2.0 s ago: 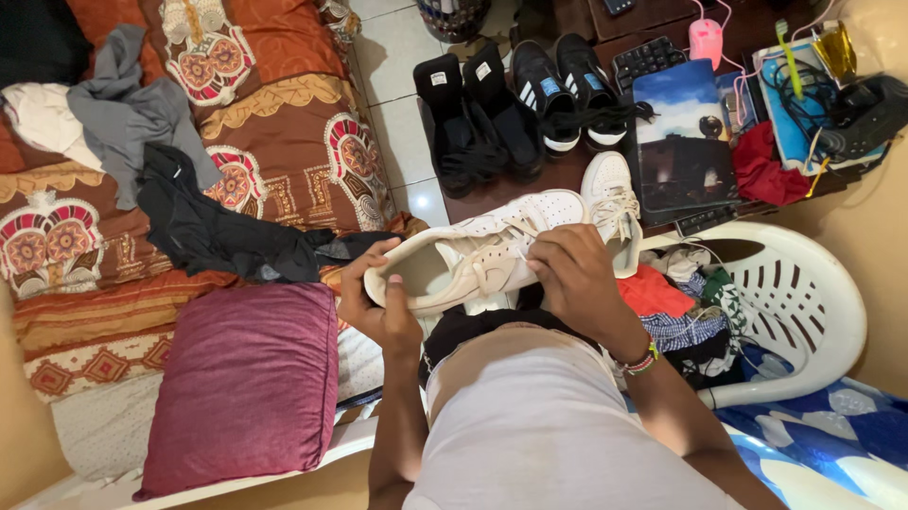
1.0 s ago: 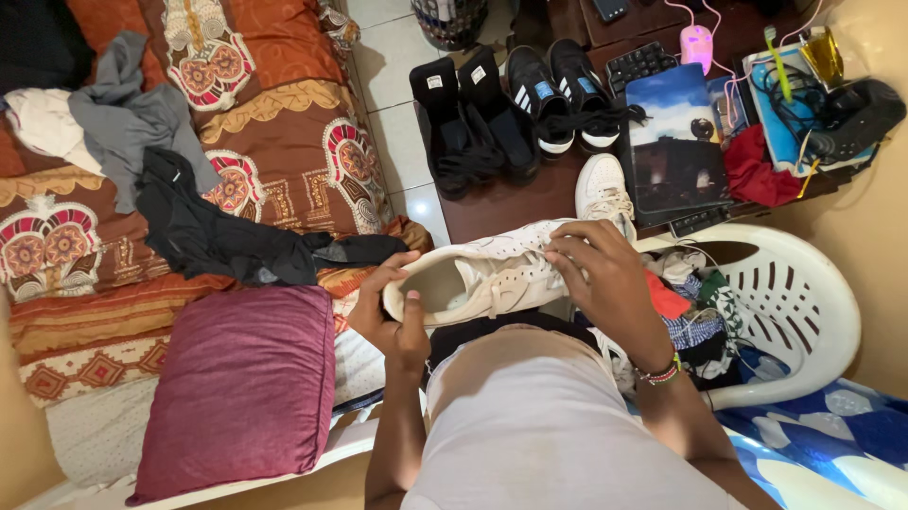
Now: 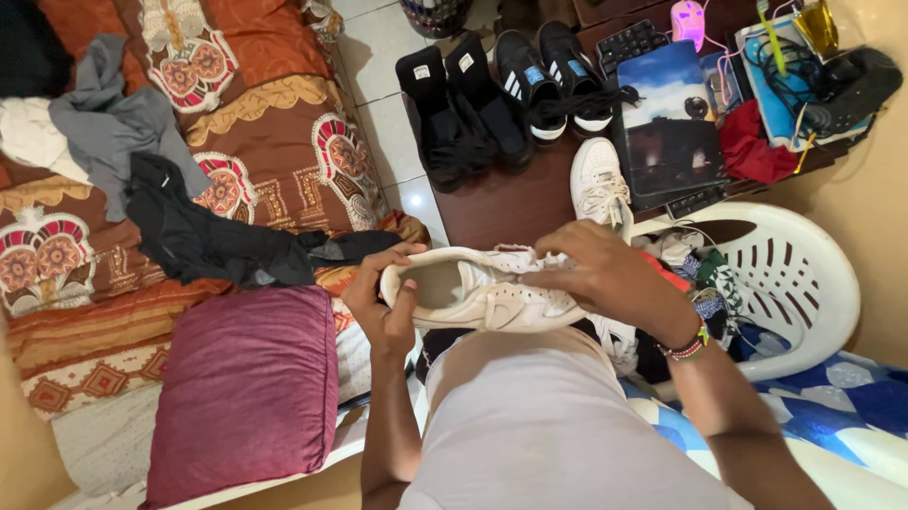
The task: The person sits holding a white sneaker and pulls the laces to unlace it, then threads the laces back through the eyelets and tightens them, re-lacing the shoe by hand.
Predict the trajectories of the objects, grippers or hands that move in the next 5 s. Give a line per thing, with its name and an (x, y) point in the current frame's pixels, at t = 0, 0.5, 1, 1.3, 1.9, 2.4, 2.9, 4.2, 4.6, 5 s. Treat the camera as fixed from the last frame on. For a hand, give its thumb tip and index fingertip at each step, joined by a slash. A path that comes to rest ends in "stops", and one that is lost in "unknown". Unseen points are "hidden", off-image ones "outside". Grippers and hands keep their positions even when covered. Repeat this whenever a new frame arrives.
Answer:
white sneaker: (490, 289) (485, 290) (489, 286) (493, 275) (483, 272) (489, 267) (484, 259) (485, 273) (471, 257) (495, 269)
white shoelace: (536, 266) (533, 271) (540, 266) (543, 260) (549, 258) (533, 249) (540, 243) (531, 260) (552, 256) (521, 241)
left hand: (409, 284)/(404, 263) (398, 272)/(395, 254) (404, 273)/(401, 251) (407, 276)/(402, 256) (399, 273)/(390, 255) (408, 277)/(401, 257) (403, 279)/(393, 262) (406, 276)/(399, 265) (391, 272)/(381, 263) (412, 283)/(401, 274)
right hand: (565, 283)/(524, 276) (554, 292)/(536, 285) (557, 291)/(546, 282) (548, 263)/(551, 255) (578, 266)/(569, 273) (538, 259)/(538, 252) (556, 256)/(562, 228) (545, 271)/(542, 268) (628, 280)/(619, 289) (529, 264)/(534, 255)

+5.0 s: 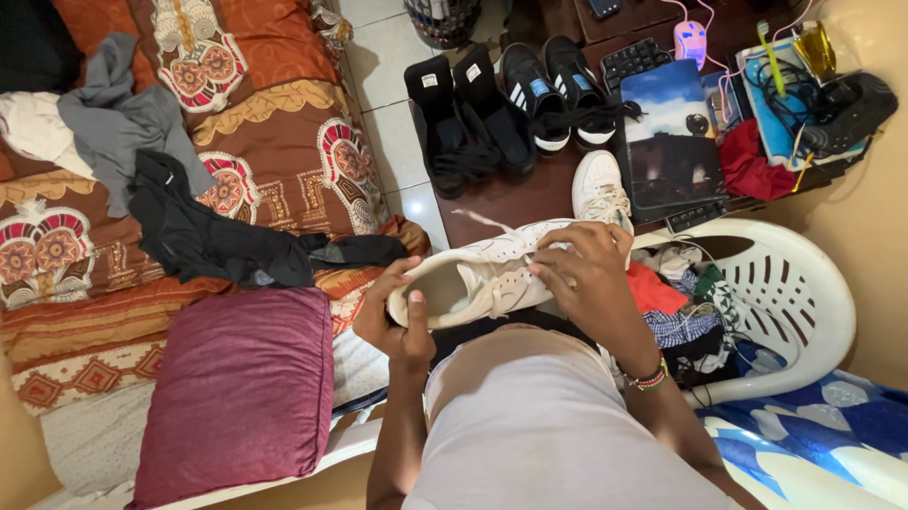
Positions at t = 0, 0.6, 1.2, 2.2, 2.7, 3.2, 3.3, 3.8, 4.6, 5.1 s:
white sneaker: (497, 275) (491, 272) (494, 267) (481, 262) (510, 282) (506, 285) (505, 283) (502, 276) (495, 272) (485, 260)
white shoelace: (524, 248) (548, 276) (536, 254) (588, 283) (579, 282) (556, 268) (554, 264) (549, 259) (541, 255) (535, 268)
left hand: (415, 286)/(404, 277) (396, 285)/(388, 272) (414, 283)/(403, 272) (390, 274)/(380, 260) (412, 286)/(404, 272) (427, 288)/(419, 272) (426, 285)/(418, 270) (422, 279)/(414, 264) (414, 275)/(408, 260) (403, 273)/(394, 257)
right hand: (531, 271)/(536, 263) (631, 327)/(613, 333) (535, 272)/(536, 259) (770, 350)/(729, 359) (621, 268)/(629, 245) (555, 268)/(555, 248) (555, 265)/(553, 249) (554, 267)/(557, 255) (548, 255)/(551, 256) (545, 309)/(537, 290)

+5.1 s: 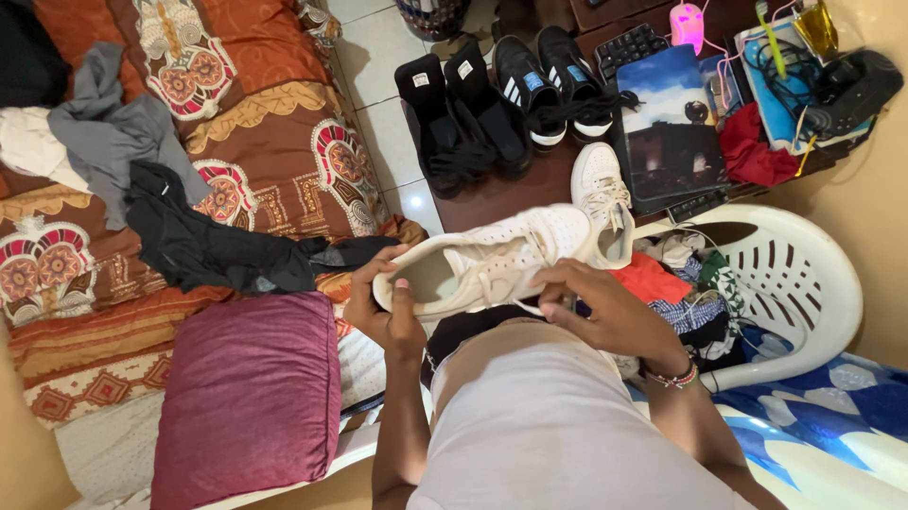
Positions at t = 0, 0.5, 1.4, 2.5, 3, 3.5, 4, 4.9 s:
white sneaker: (484, 264) (488, 263) (495, 272) (493, 301) (490, 298) (497, 313) (499, 309) (488, 288)
white shoelace: (535, 269) (547, 254) (547, 261) (542, 284) (543, 286) (553, 314) (571, 308) (556, 273)
left hand: (402, 280)/(392, 265) (402, 289)/(391, 274) (424, 285)/(414, 270) (406, 274)/(404, 259) (401, 273)/(398, 256) (406, 270)/(412, 250) (399, 267)/(402, 247) (393, 279)/(388, 260)
right hand: (546, 311)/(538, 291) (539, 274)/(552, 249) (555, 253)/(556, 254) (551, 310)/(542, 296) (554, 299)/(543, 293) (564, 314)/(571, 314) (630, 316)/(606, 318) (597, 295)/(604, 268)

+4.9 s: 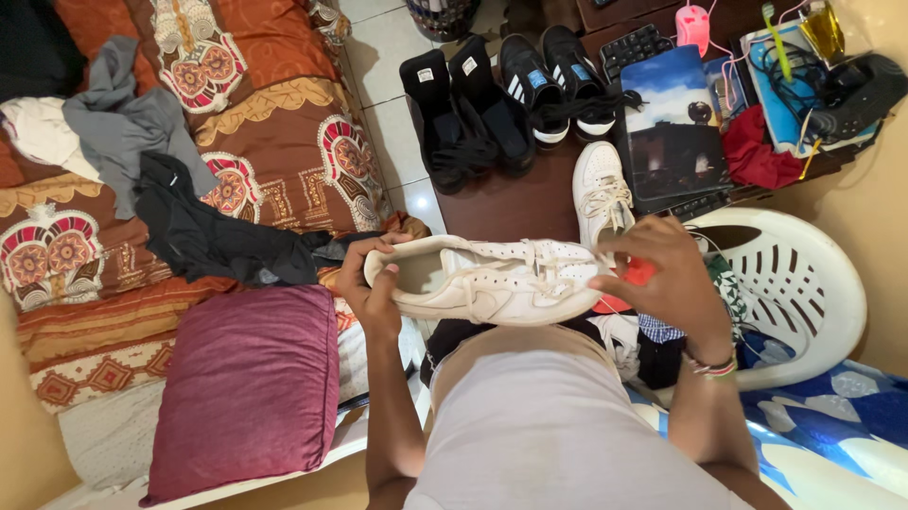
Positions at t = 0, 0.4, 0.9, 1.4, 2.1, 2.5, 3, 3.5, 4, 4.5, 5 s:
white sneaker: (485, 280) (484, 278) (483, 273) (486, 274) (491, 275) (481, 262) (480, 262) (466, 253) (476, 254) (460, 250) (479, 262)
white shoelace: (553, 266) (554, 268) (586, 245) (561, 272) (543, 248) (605, 241) (541, 245) (527, 234) (538, 237) stops
left hand: (392, 269)/(387, 250) (397, 269)/(391, 251) (392, 279)/(384, 260) (396, 280)/(387, 261) (407, 271)/(400, 261) (389, 272)/(381, 260) (392, 271)/(382, 259) (380, 270)/(369, 260) (391, 265)/(382, 254) (374, 270)/(364, 259) (397, 277)/(388, 267)
right hand: (594, 289)/(601, 262) (563, 294)/(558, 281) (660, 251)/(678, 212) (627, 269)/(626, 265) (551, 278)/(554, 267) (753, 212)/(742, 216) (550, 268)/(560, 250) (690, 198)/(695, 196) (549, 260)/(553, 253) (601, 256)/(587, 255) (539, 252)/(546, 233)

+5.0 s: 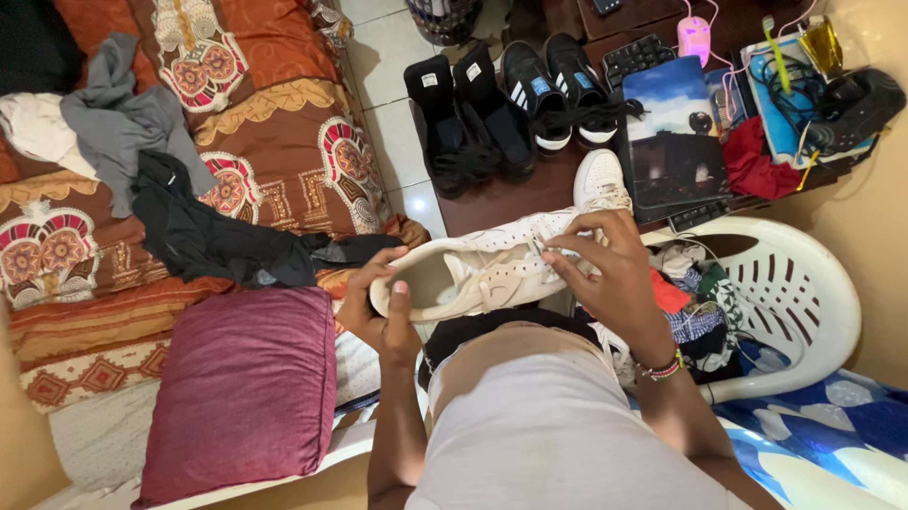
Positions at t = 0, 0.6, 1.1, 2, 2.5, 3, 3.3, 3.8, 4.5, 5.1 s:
white sneaker: (482, 269) (499, 278) (495, 282) (496, 278) (493, 278) (468, 259) (454, 242) (497, 269) (481, 250) (485, 254)
white shoelace: (539, 251) (536, 254) (537, 259) (546, 255) (547, 265) (582, 310) (535, 279) (552, 244) (548, 243) (556, 250)
left hand: (400, 282)/(391, 272) (423, 300)/(415, 290) (424, 302)/(416, 289) (417, 292)/(407, 280) (412, 293)/(402, 279) (385, 280)/(375, 269) (369, 289)/(354, 279) (415, 316)/(405, 307) (392, 283)/(380, 270) (388, 279)/(380, 264)
right hand: (543, 260)/(550, 241) (534, 262)/(541, 258) (544, 259)/(543, 251) (544, 248)/(547, 243) (545, 283)/(546, 269) (725, 509)/(660, 455) (603, 286)/(597, 254) (552, 256)/(561, 234) (572, 237)/(575, 227) (619, 227)/(591, 243)

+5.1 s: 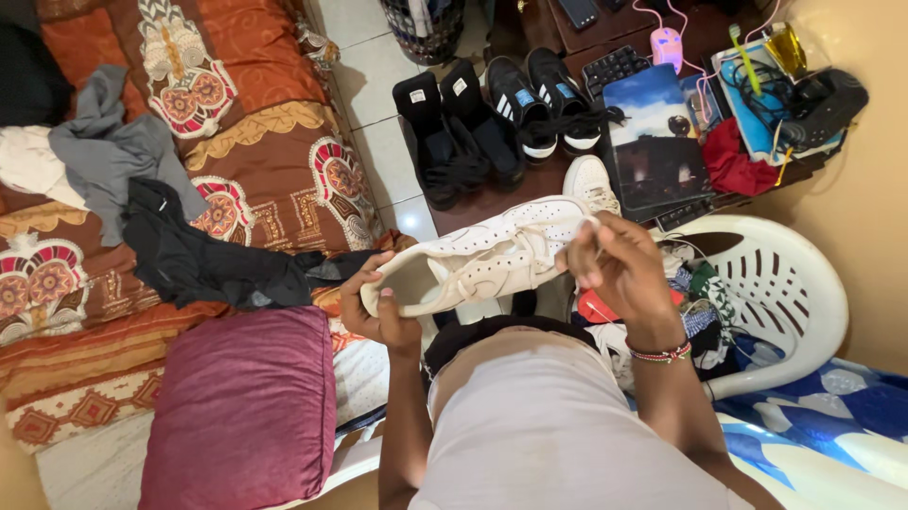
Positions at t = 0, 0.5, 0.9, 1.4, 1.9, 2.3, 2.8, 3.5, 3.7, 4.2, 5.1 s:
white sneaker: (480, 259) (480, 262) (490, 273) (475, 277) (479, 286) (458, 281) (480, 288) (475, 293) (476, 293) (489, 297) (484, 301)
white shoelace: (549, 251) (584, 240) (593, 215) (542, 255) (536, 267) (604, 220) (531, 232) (531, 267) (542, 271) (567, 239) (537, 273)
left hand: (386, 289)/(377, 275) (392, 288)/(384, 273) (399, 296)/(391, 282) (391, 313)/(378, 300) (398, 311)/(393, 297) (373, 310)/(364, 295) (398, 309)/(392, 294) (388, 313)/(381, 298) (389, 316)/(381, 301) (396, 314)/(386, 300) (399, 293)/(404, 270)
right hand: (608, 224)/(582, 242) (670, 215)/(635, 229) (594, 214)/(588, 200) (575, 257)/(576, 230) (549, 252)/(546, 243) (765, 193)/(757, 179) (543, 259)/(542, 247) (564, 263)/(562, 240) (550, 243)/(554, 235) (596, 210)/(598, 198) (557, 256)/(562, 253)

